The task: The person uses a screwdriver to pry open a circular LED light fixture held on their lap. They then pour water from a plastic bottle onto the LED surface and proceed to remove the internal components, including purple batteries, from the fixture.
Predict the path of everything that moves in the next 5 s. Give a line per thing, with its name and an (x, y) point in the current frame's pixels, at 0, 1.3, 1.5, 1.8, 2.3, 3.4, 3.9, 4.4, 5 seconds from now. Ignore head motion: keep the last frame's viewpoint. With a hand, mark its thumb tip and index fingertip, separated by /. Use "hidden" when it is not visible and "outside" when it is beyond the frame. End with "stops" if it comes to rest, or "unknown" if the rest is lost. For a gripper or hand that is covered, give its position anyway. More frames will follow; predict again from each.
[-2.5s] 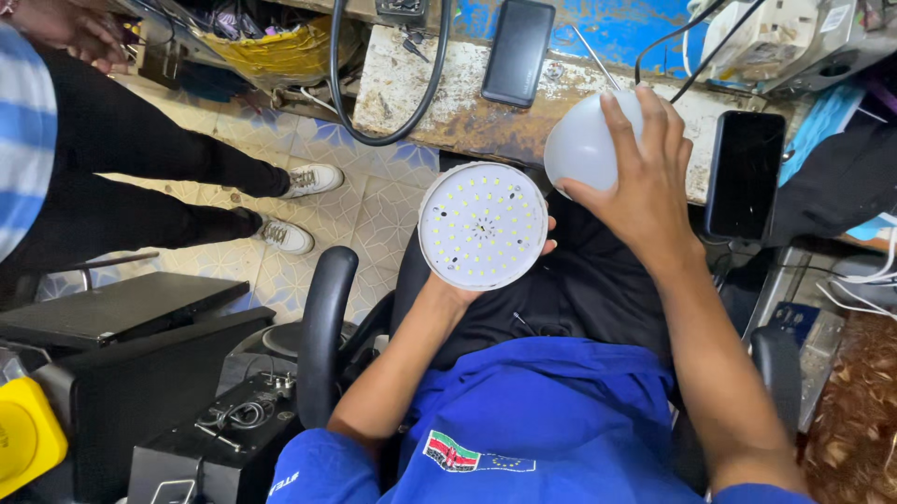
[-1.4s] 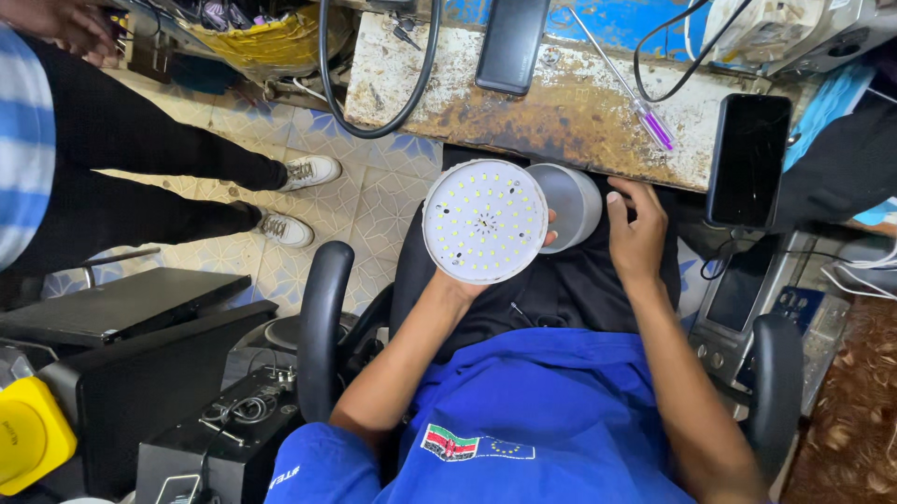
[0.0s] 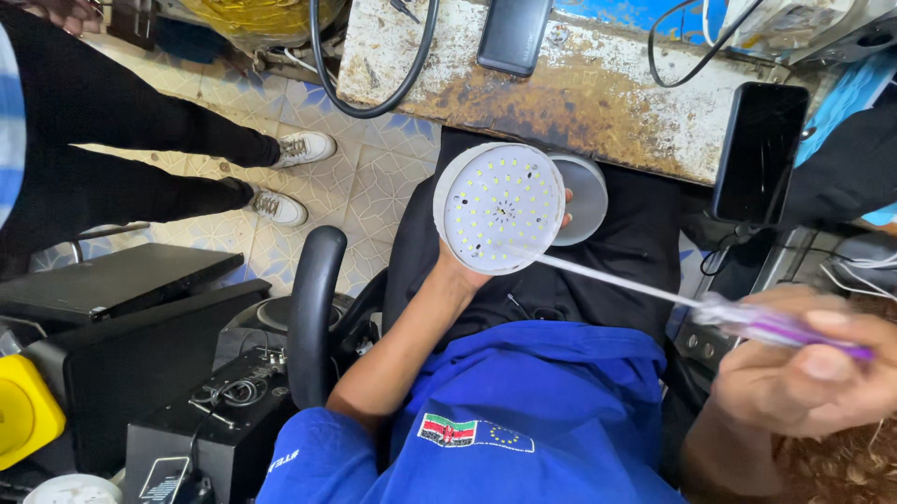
purple-handled screwdriver: (694, 304) (652, 310) (652, 309) (655, 299) (654, 290) (678, 304) (694, 285) (726, 247) (849, 199)
left hand: (475, 181)/(532, 170) (452, 174)/(488, 160) (458, 173)/(495, 169) (454, 171)/(490, 160) (453, 175)/(493, 161) (471, 182)/(508, 175) (471, 180)/(516, 171) (471, 174)/(510, 162) (470, 194)/(504, 191)
right hand: (833, 364)/(829, 330) (685, 340)/(678, 320) (705, 343)/(688, 309) (682, 333)/(671, 330) (678, 335)/(698, 309) (686, 369)/(681, 329) (695, 349)/(675, 327) (711, 328)/(713, 293) (785, 278)/(767, 277)

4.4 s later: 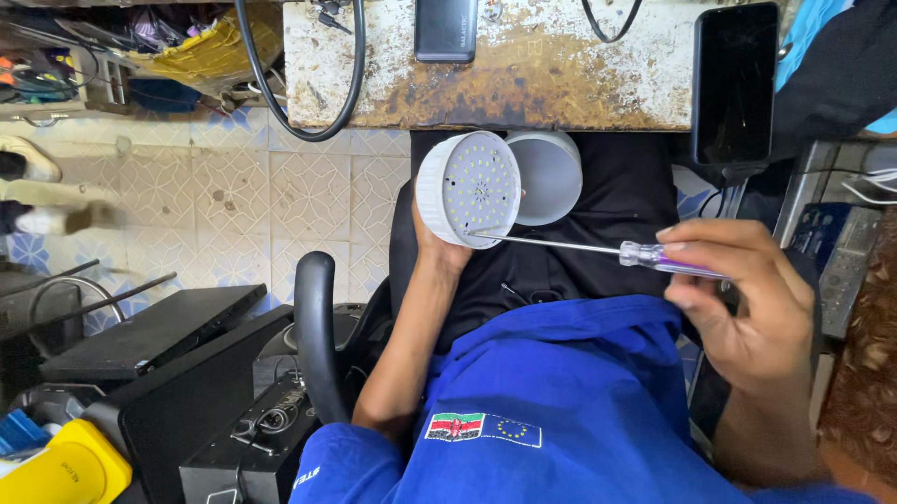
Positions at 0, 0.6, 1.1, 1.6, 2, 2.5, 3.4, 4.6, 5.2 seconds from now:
round white LED light fixture: (468, 189) (474, 209) (497, 220) (493, 214) (494, 215) (483, 213) (485, 212) stops
purple-handled screwdriver: (600, 249) (684, 195) (646, 211) (680, 240) (682, 233) (661, 226) (662, 211) (663, 199) (675, 193)
left hand: (432, 173)/(471, 152) (440, 192)/(475, 180) (483, 186)/(540, 182) (481, 180)/(532, 173) (478, 182)/(530, 173) (449, 188)/(484, 178) (453, 184)/(486, 178) (450, 185)/(491, 170) (458, 181)/(496, 167)
right hand: (674, 300)/(676, 260) (750, 231)/(733, 232) (689, 248)/(666, 244) (780, 293)/(784, 281) (774, 288)/(784, 277) (744, 245)/(729, 238) (752, 230)/(739, 220) (760, 215)/(739, 201) (772, 219)/(759, 224)

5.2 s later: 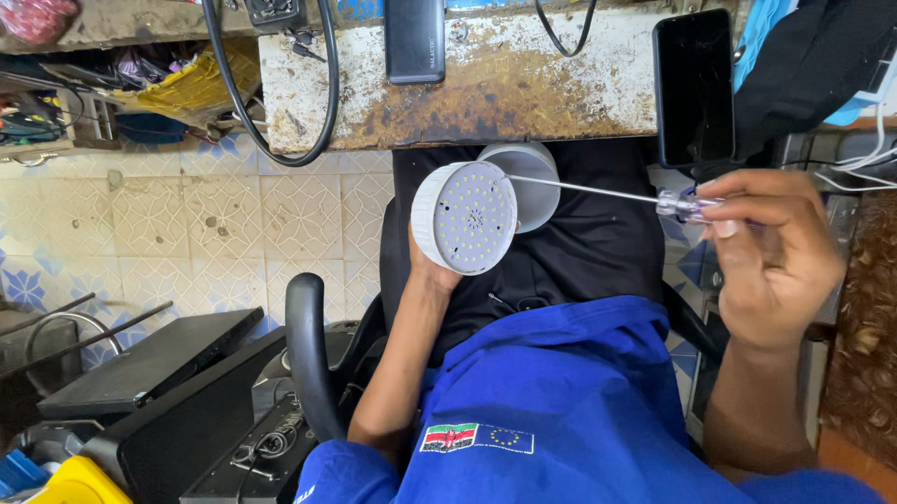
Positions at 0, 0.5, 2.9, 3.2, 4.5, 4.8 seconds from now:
round white LED light fixture: (464, 217) (485, 228) (480, 238) (488, 242) (520, 242) (524, 245)
purple-handled screwdriver: (628, 196) (615, 205) (598, 52) stops
left hand: (436, 196)/(472, 180) (469, 197)/(519, 191) (451, 217)/(491, 199) (452, 206)/(513, 200) (451, 203)/(503, 205) (458, 204)/(508, 206)
right hand: (724, 214)/(713, 219) (669, 227)/(652, 226) unknown

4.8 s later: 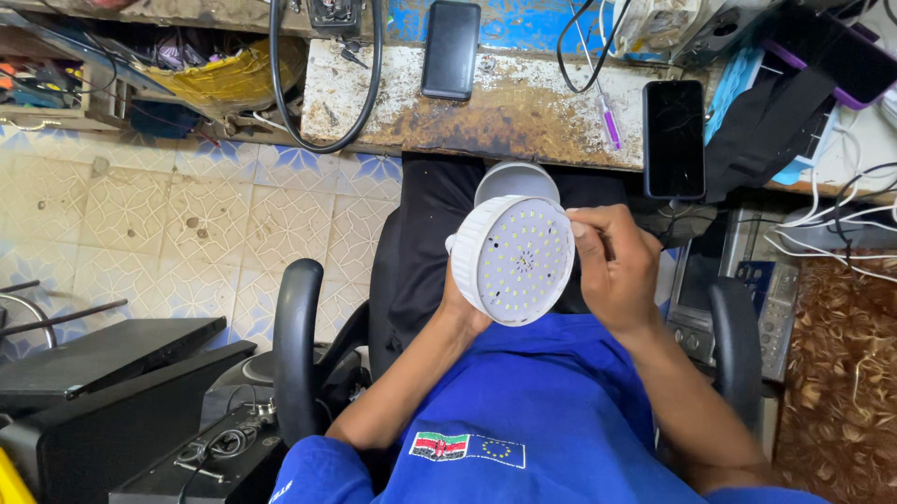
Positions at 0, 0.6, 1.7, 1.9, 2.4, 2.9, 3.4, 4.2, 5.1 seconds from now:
round white LED light fixture: (514, 259) (511, 263) (527, 264) (514, 273) (518, 279) (512, 269) (517, 280) (514, 288) (506, 299)
small thin metal blade: (568, 210) (575, 234) (575, 225) (575, 223) (562, 214) (565, 204) (592, 218) (572, 232) (570, 232)
left hand: (460, 214)/(504, 223) (497, 218)/(543, 230) (499, 231)/(551, 231) (500, 230)/(551, 231) (463, 230)/(498, 231) (463, 232)/(496, 235) (474, 237)/(504, 241) (473, 249)/(499, 254) (474, 254)/(496, 260)
right hand: (583, 225)/(570, 222) (597, 246)/(581, 240) (615, 230)/(603, 226) (591, 238)/(586, 234) (584, 231)/(568, 226) (580, 222)/(562, 217) (597, 228)/(580, 226) (588, 245)/(577, 239) (582, 253)/(572, 245)

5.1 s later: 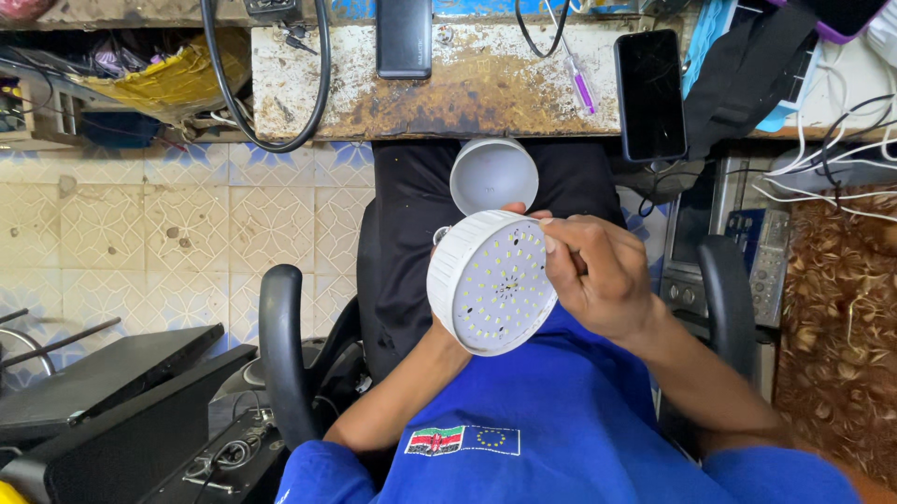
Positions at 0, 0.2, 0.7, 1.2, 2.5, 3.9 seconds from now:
round white LED light fixture: (493, 281) (496, 292) (508, 318) (511, 320) (500, 317) (496, 314)
small thin metal blade: (538, 220) (541, 229) (546, 247) (550, 263) (536, 275) (566, 270)
left hand: (455, 239)/(479, 242) (457, 242)/(480, 247) (459, 262)/(480, 267) (464, 271)/(482, 277) (473, 281)/(492, 286) (465, 302)/(481, 312)
right hand: (553, 241)/(542, 233) (564, 246)/(547, 240) (550, 273)/(542, 273) (554, 270)/(546, 268) (546, 288)/(542, 282) (577, 280)/(572, 270)

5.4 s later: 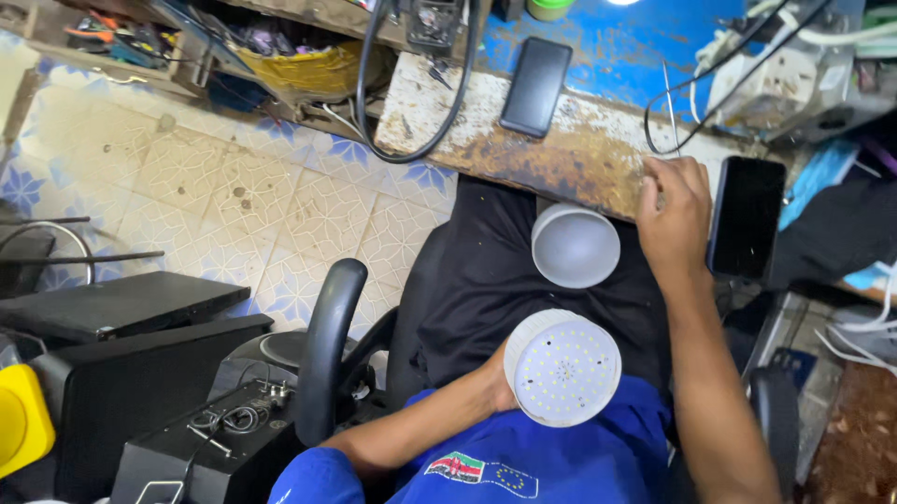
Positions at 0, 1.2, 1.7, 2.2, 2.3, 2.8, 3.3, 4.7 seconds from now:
round white LED light fixture: (563, 368) hidden hidden (527, 273) (530, 267) (541, 374) (541, 374) (572, 364)
clear plastic bottle: hidden hidden hidden outside outside (543, 301) (573, 355) (700, 401)

